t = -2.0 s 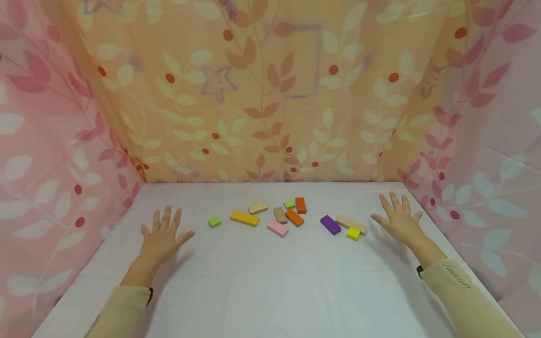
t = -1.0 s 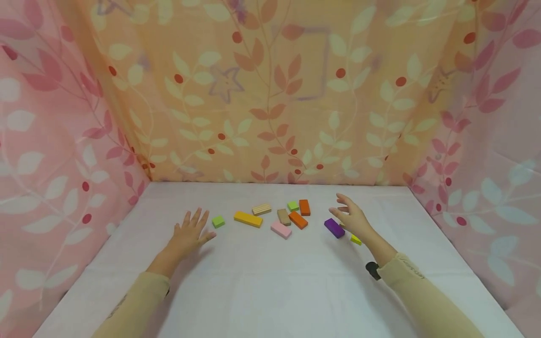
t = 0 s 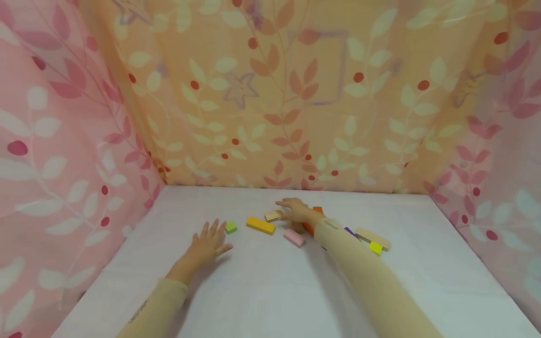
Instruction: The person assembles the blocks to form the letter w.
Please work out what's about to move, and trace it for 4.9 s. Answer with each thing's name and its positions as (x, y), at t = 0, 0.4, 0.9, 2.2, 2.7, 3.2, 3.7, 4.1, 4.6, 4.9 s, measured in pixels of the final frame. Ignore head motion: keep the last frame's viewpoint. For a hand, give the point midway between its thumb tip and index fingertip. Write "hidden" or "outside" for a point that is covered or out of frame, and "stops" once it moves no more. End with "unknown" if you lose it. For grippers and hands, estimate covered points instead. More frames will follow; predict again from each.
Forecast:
striped light wooden block: (273, 216) (274, 215) (276, 213) (277, 231) (277, 230) (277, 230) (277, 231) (277, 231) (276, 231) (271, 233)
long yellow-orange block: (261, 225) (261, 225) (261, 225) (261, 225) (258, 224) (259, 225) (258, 227) (265, 254) (274, 260) (277, 259)
left hand: (225, 235) (229, 237) (251, 236) (255, 228) (254, 225) (256, 222) (252, 216) (262, 241) (273, 264) (278, 264)
right hand: (276, 211) (275, 216) (279, 215) (275, 227) (278, 227) (278, 228) (277, 228) (277, 228) (276, 228) (271, 230)

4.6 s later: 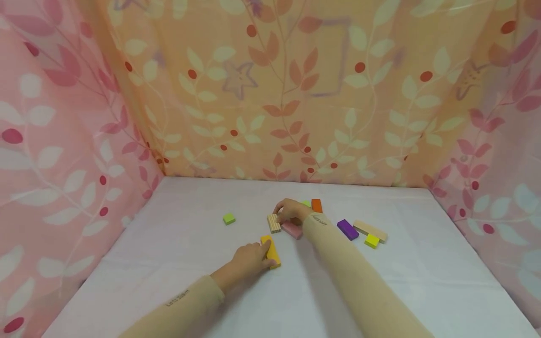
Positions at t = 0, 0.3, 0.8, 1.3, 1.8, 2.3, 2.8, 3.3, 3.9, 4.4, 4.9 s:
striped light wooden block: (274, 223) (268, 225) (265, 227) (264, 226) (263, 227) (264, 222) stops
small lime green block: (228, 219) (228, 219) (228, 219) (228, 219) (228, 219) (228, 219) (230, 220) (250, 213) (282, 220) (291, 239) (288, 257)
left hand: (271, 255) (275, 256) (274, 255) (274, 254) (273, 255) (264, 259) (243, 260) (250, 254) (269, 236) (272, 238) (270, 233)
right hand: (274, 221) (269, 223) (266, 224) (266, 223) (266, 224) (243, 215) (228, 222) (249, 216) (280, 222) (288, 243) (285, 260)

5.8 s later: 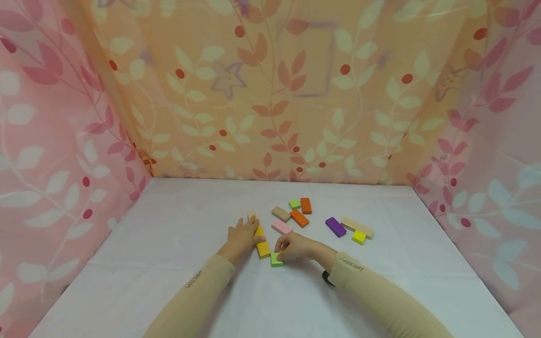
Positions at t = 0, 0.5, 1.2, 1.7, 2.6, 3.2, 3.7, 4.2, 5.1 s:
pink block: (281, 227) (281, 227) (281, 227) (281, 228) (281, 228) (282, 229) (287, 229) (288, 239) (287, 244)
right hand: (275, 258) (274, 257) (289, 232) (285, 234) (286, 234) (287, 235) (294, 231) (287, 234) (284, 242)

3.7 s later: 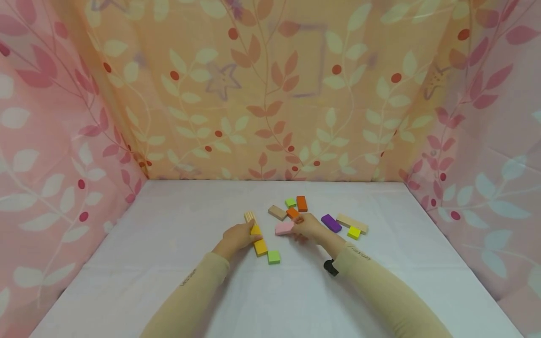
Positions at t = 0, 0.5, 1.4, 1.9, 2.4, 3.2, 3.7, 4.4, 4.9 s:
pink block: (284, 227) (285, 237) (284, 241) stops
tan wooden block: (277, 212) (277, 212) (277, 212) (277, 212) (277, 212) (277, 213) (282, 214) (289, 216) (287, 221)
right hand: (290, 228) (284, 232) (281, 240) (281, 240) (283, 230) (282, 216) (285, 217) (293, 209) (289, 217)

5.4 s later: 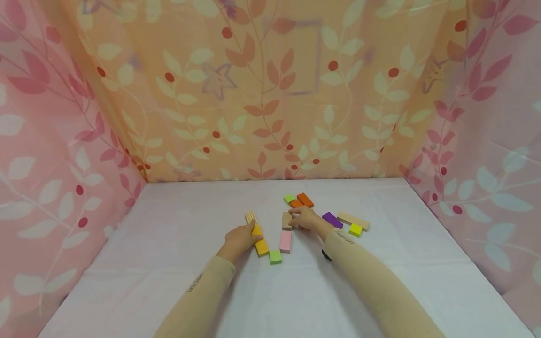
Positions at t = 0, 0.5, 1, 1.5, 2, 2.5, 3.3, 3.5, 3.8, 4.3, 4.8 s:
small lime green block: (289, 199) (289, 199) (289, 199) (289, 199) (289, 199) (289, 199) (287, 190) (285, 196) (291, 199) (296, 207) (296, 210)
red-orange block: (296, 204) (296, 204) (296, 204) (296, 204) (296, 204) (296, 204) (296, 204) (300, 203) (305, 202) (311, 200) (313, 201)
right hand: (288, 218) (287, 219) (288, 221) (288, 222) (299, 209) (289, 200) (285, 194) (284, 199) (290, 202) (294, 208) (295, 209)

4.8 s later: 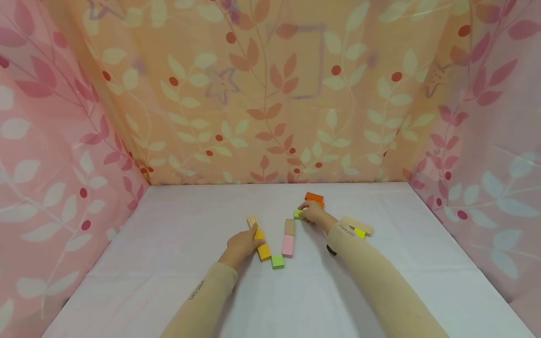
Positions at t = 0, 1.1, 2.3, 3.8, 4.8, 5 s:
purple block: (335, 223) (335, 223) (335, 223) (336, 221) (313, 228) (314, 228)
left hand: (258, 235) (259, 235) (290, 234) (290, 238) unknown
right hand: (298, 213) (298, 215) (328, 212) (333, 217) (311, 224) (311, 223)

